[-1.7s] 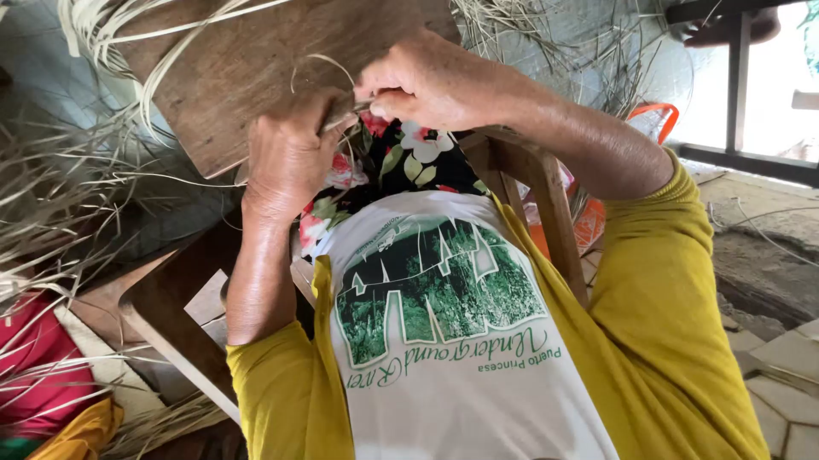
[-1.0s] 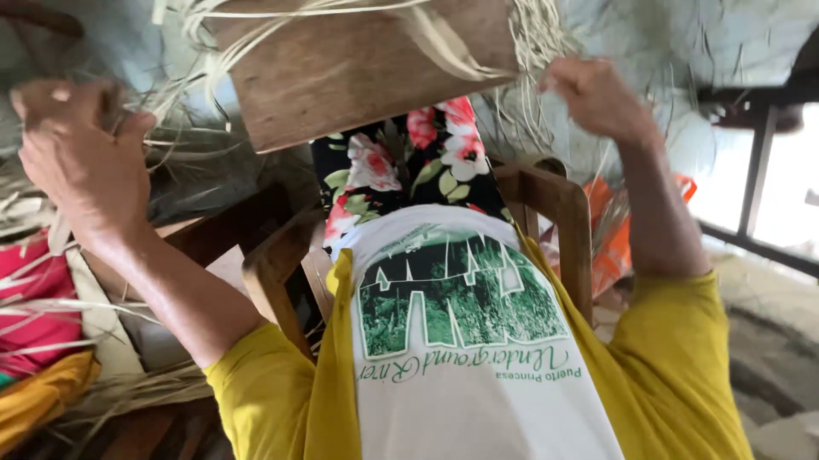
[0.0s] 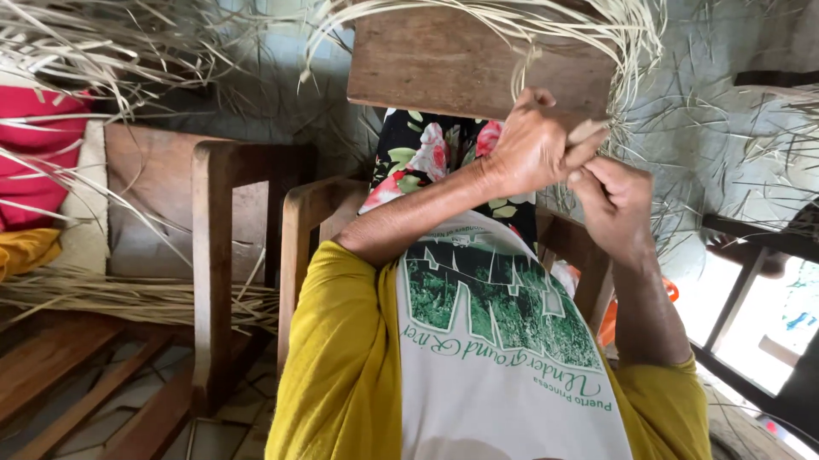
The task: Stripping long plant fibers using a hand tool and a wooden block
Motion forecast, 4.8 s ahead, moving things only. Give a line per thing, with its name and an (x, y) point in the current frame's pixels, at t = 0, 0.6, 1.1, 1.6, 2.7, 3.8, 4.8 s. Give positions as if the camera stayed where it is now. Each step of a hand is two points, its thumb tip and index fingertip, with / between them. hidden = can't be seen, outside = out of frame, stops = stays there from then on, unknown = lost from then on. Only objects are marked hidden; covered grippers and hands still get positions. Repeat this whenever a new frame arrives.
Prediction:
flat wooden scraper tool: (580, 133) (487, 109) (391, 71) hidden (446, 52) (457, 160) (503, 139)
small bunch of long pale fiber strips: (544, 109) (567, 150) (569, 151) (471, 95) (461, 122) (443, 104) (410, 113)
left hand: (599, 141)/(569, 154) (519, 70)/(497, 101) (409, 27)/(397, 59) unknown
right hand: (568, 169)/(564, 186) (728, 286)/(740, 283) outside/(806, 329) (552, 173)/(539, 165) (492, 175)/(491, 199) (499, 140)/(491, 145) (521, 153)/(519, 165)

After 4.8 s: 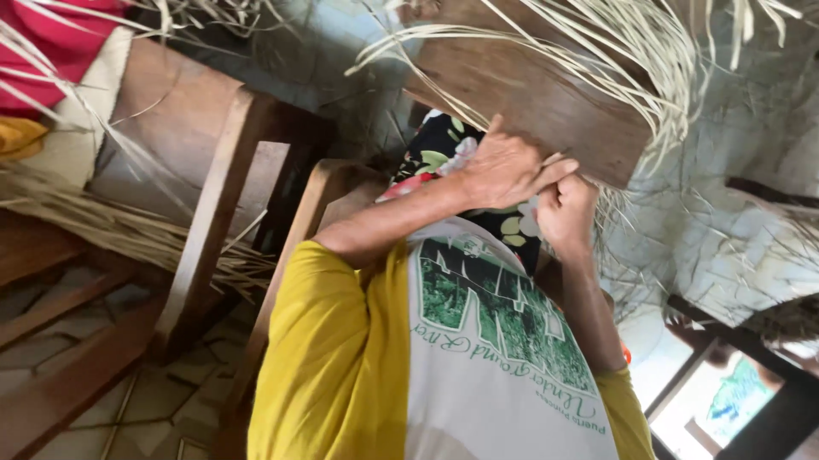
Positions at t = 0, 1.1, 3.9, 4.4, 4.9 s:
flat wooden scraper tool: (550, 164) (376, 60) hidden (568, 192) hidden
small bunch of long pale fiber strips: (467, 115) (569, 192) (576, 142) (508, 107) (530, 148)
left hand: (570, 173)/(520, 188) (393, 8)/(385, 41) (534, 102)/(524, 111) (572, 169)/(552, 175) unknown
right hand: (555, 182)/(550, 193) outside/(793, 430) (611, 228)/(608, 251) (580, 201)/(574, 221) (564, 261)/(566, 286)

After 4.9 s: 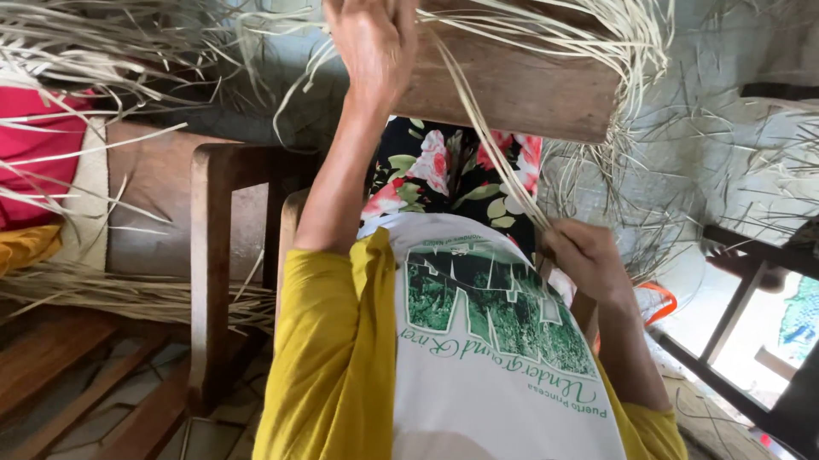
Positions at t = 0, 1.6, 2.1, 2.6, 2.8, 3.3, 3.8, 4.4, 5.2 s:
flat wooden scraper tool: hidden (492, 84) (512, 105) (528, 121) (480, 77) (453, 69) (516, 128) (395, 40) (514, 125)
small bunch of long pale fiber strips: (484, 128) (504, 142) (445, 98) (522, 176) (531, 190) (559, 154) (424, 119) (488, 157) (525, 157)
right hand: (547, 235)/(556, 260) (526, 205)/(531, 232) (531, 199)/(532, 214) (539, 230)/(539, 250) (628, 317)/(623, 304) (738, 290)/(757, 269) (502, 154)/(505, 169) (605, 255)/(604, 242) (536, 179)/(532, 199)

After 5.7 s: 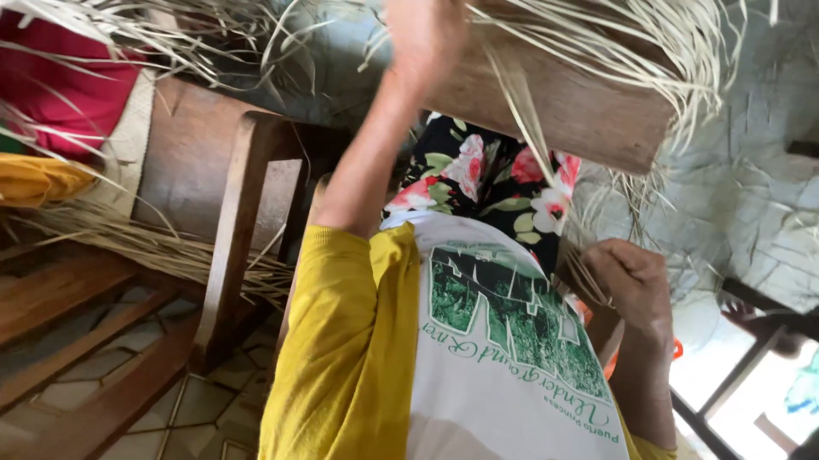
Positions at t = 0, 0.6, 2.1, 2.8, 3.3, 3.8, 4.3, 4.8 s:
flat wooden scraper tool: (575, 134) (587, 127) hidden (530, 87) (484, 67) (571, 149) (507, 63) (514, 81)
small bunch of long pale fiber strips: (527, 121) (564, 177) (528, 143) (535, 166) (540, 138) (492, 106) (523, 162) (567, 192)
right hand: (588, 253)/(582, 269) (568, 209)/(570, 229) (566, 228)/(569, 242) (563, 253)/(558, 254) (647, 221)/(676, 192) (541, 169)/(545, 192) (551, 232)/(547, 247) (583, 215)/(578, 230)

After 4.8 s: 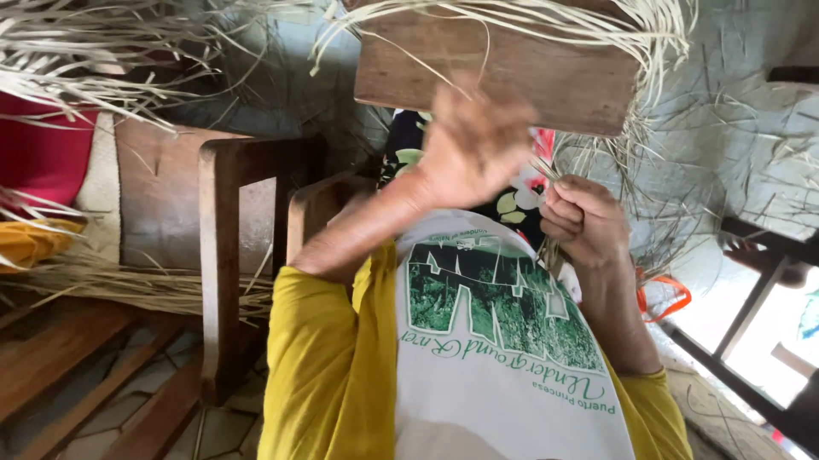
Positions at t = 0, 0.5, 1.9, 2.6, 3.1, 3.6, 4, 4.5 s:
flat wooden scraper tool: (467, 62) (477, 85) hidden (507, 98) (499, 92) (494, 87) (515, 111) (543, 126)
small bunch of long pale fiber strips: (540, 166) (511, 151) (497, 148) (529, 153) (525, 174) (509, 169) (514, 159) (461, 102)
left hand: (527, 148)/(504, 117) (467, 55)/(463, 94) (435, 3)/(417, 27) (501, 74)/(500, 71) (528, 110)/(510, 119) (496, 86)/(480, 107) (527, 104)/(492, 137) (549, 118)/(524, 143)
right hand: (559, 186)/(557, 203) (536, 211)/(536, 229) (580, 256)/(575, 261) (547, 204)/(558, 221) (531, 195)/(532, 204) (540, 238)/(545, 252) (528, 165)/(534, 153) (521, 169)/(526, 188)

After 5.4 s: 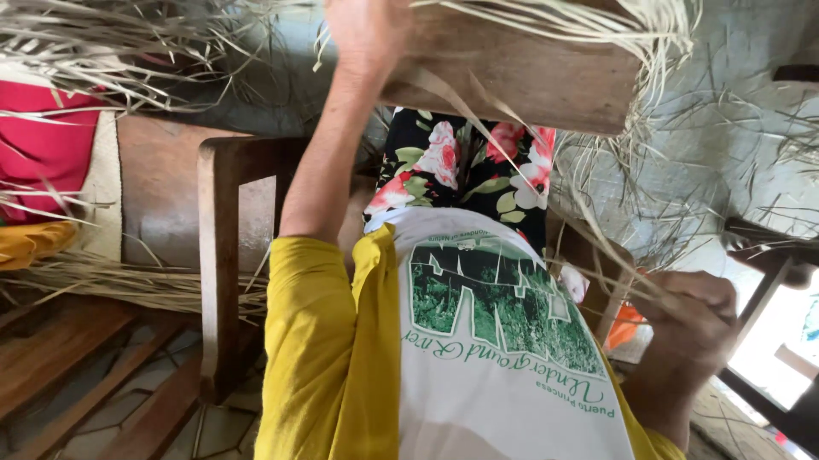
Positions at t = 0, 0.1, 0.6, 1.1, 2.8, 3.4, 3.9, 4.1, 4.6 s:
flat wooden scraper tool: (541, 161) (541, 164) (537, 191) hidden hidden (286, 51) (411, 110) (313, 54) (450, 130)
small bunch of long pale fiber strips: (512, 160) (610, 210) (553, 216) (502, 158) (607, 143) (458, 106) (471, 98) (499, 69) (483, 109)
left hand: outside/(389, 1) outside (529, 171)/(531, 127) (514, 50)/(478, 90) (403, 62)/(429, 61) outside (393, 39)/(405, 58) outside (477, 83)/(482, 95)
right hand: (666, 303)/(660, 290) (658, 273)/(656, 265) (559, 193)/(550, 213) (548, 224)/(546, 238) (737, 241)/(738, 247) (594, 198)/(596, 218) (547, 166)/(548, 182) (581, 170)/(576, 190) (542, 155)/(527, 185)

